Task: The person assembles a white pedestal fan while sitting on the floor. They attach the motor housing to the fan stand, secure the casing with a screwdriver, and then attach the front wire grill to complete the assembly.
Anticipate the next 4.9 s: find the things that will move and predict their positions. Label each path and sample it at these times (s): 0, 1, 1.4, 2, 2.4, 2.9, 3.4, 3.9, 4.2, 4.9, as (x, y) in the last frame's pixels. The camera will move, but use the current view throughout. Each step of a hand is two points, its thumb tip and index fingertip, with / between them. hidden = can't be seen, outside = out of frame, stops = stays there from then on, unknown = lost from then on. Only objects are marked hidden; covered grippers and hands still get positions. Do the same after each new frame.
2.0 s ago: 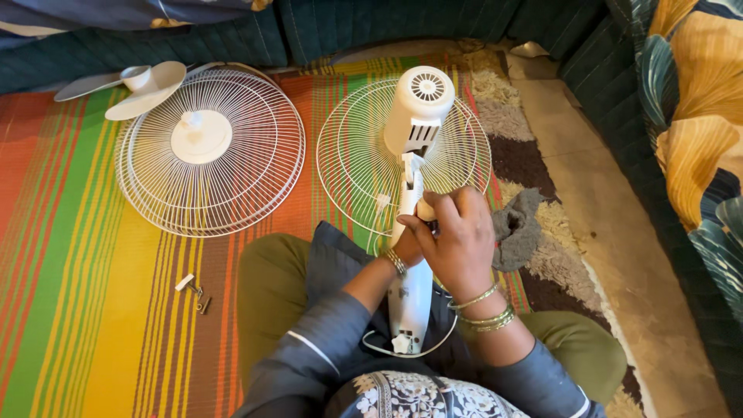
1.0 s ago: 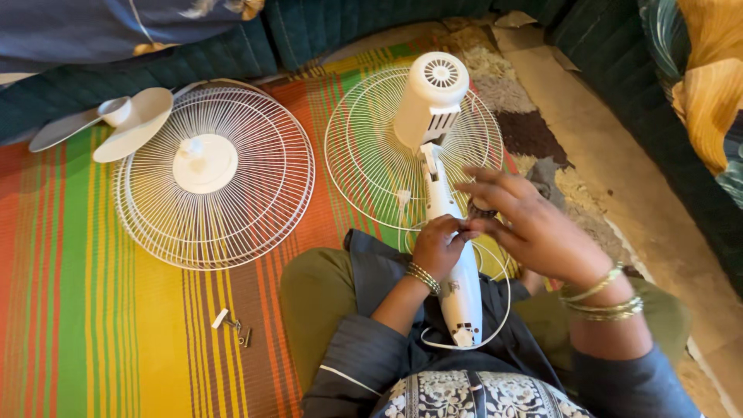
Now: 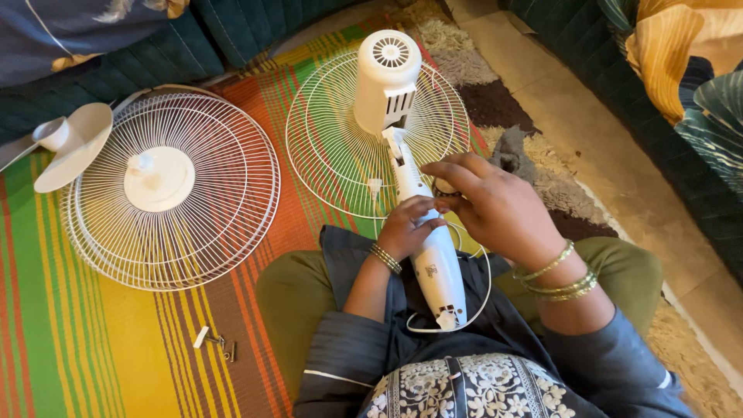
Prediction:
white fan body with motor housing and rear grill: (397, 149) (398, 146) (401, 145) (402, 146) (402, 151) (411, 157) (410, 157) (404, 150) (394, 150) (400, 156)
screwdriver with stars-and-stripes handle: (442, 189) (409, 190) (409, 196) (399, 199) (341, 194) (308, 202) (302, 197) (335, 161) (355, 159) (362, 167)
left hand: (444, 223)/(441, 210) (429, 222)/(428, 207) (434, 221)/(445, 202) (428, 222)/(443, 197) (399, 200)/(403, 189) (357, 192)/(348, 182) (349, 195)/(342, 192) (355, 190)/(350, 184) (364, 190)/(364, 187) (340, 201)/(320, 185)
right hand: (441, 203)/(428, 170) (391, 215)/(410, 165) (448, 201)/(441, 192) (452, 214)/(444, 210) (452, 213)/(444, 210) (463, 210)/(444, 216) (446, 229)/(437, 225) (440, 217)/(432, 229) (434, 215)/(425, 223) (413, 223)/(433, 180)

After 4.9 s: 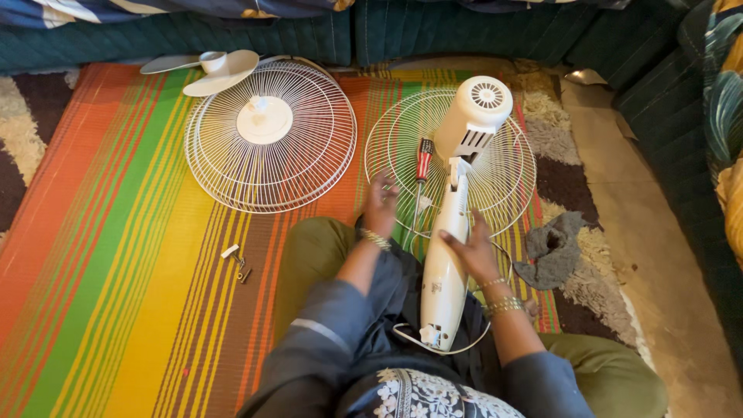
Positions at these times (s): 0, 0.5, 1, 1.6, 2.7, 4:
white fan body with motor housing and rear grill: (459, 176) (459, 177) (458, 175) (461, 178) (463, 172) (478, 158)
left hand: (393, 190)/(384, 171) (220, 274)/(211, 269) (242, 263)/(235, 261) (244, 261)/(238, 256) (268, 222)/(259, 220) (452, 201)/(452, 198)
right hand: (444, 235)/(477, 209) (435, 238)/(464, 206) (440, 234)/(465, 204) (442, 236)/(468, 205) (452, 225)/(471, 219) (465, 240)/(470, 216)

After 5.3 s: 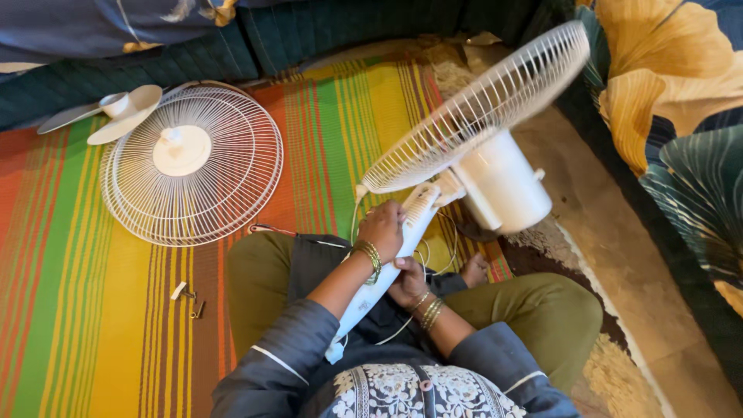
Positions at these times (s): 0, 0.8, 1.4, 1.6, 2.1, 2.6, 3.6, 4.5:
white fan body with motor housing and rear grill: (441, 188) (441, 201) (438, 199) (436, 199) (432, 203) stops
left hand: (399, 218)/(398, 213) (396, 225)/(395, 221) (401, 225)/(397, 221) (400, 221)/(398, 220) (399, 257)/(374, 206) (396, 258)/(375, 223) (396, 261)/(374, 223) (398, 264)/(376, 217)
right hand: (397, 260)/(379, 245) (395, 260)/(390, 243) (404, 232)/(411, 214) (401, 229)/(402, 210) (412, 227)/(412, 219) (406, 238)/(404, 229) (403, 238)/(406, 231) (435, 226)/(433, 230)

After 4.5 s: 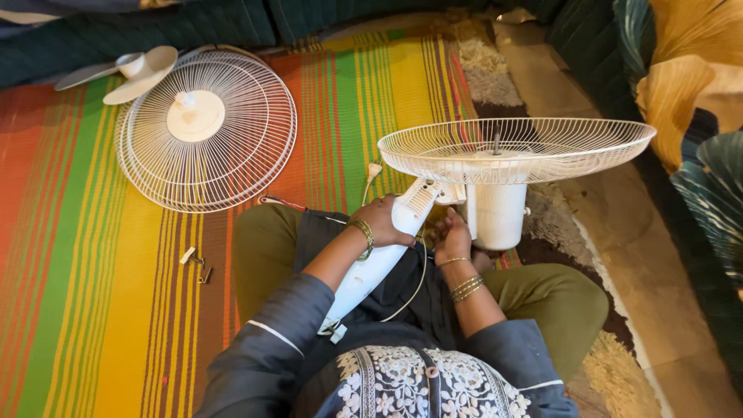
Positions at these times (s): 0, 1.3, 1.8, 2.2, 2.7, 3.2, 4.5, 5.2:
white fan body with motor housing and rear grill: (450, 189) (468, 188) (472, 147) (455, 113) (438, 96) (428, 92) (393, 96) (407, 119)
left hand: (411, 246)/(392, 197) (434, 258)/(422, 195) (422, 219)/(428, 161) (418, 196)/(427, 142) (413, 174)/(418, 123) (414, 166)/(414, 119) (379, 179)/(375, 134) (398, 199)/(393, 142)
right hand: (450, 210)/(448, 213) (570, 210)/(555, 196) (566, 176)/(575, 154) (510, 128)/(524, 109) (471, 112)/(499, 73) (462, 91)/(490, 66) (434, 32)/(449, 26) (484, 53)/(495, 55)

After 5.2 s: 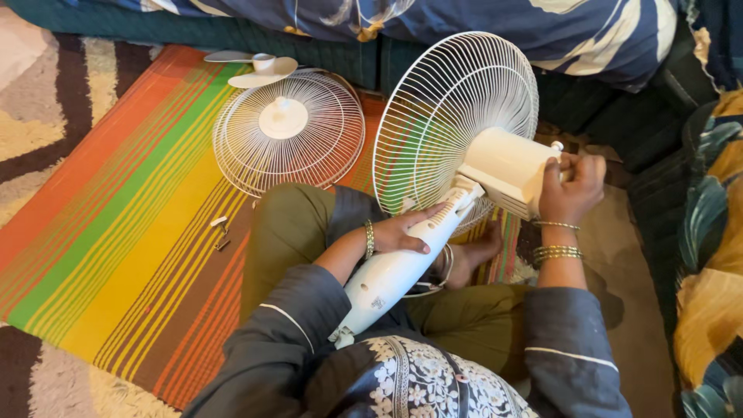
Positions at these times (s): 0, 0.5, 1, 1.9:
white fan body with motor housing and rear grill: (464, 189) (465, 175) (465, 163) (490, 169)
left hand: (428, 253)/(444, 204) (421, 244)/(439, 198) (427, 231)/(441, 186) (445, 231)/(463, 187)
right hand: (553, 162)/(563, 167) (542, 161)/(552, 158) (529, 138)/(541, 138) (559, 168)/(589, 161)

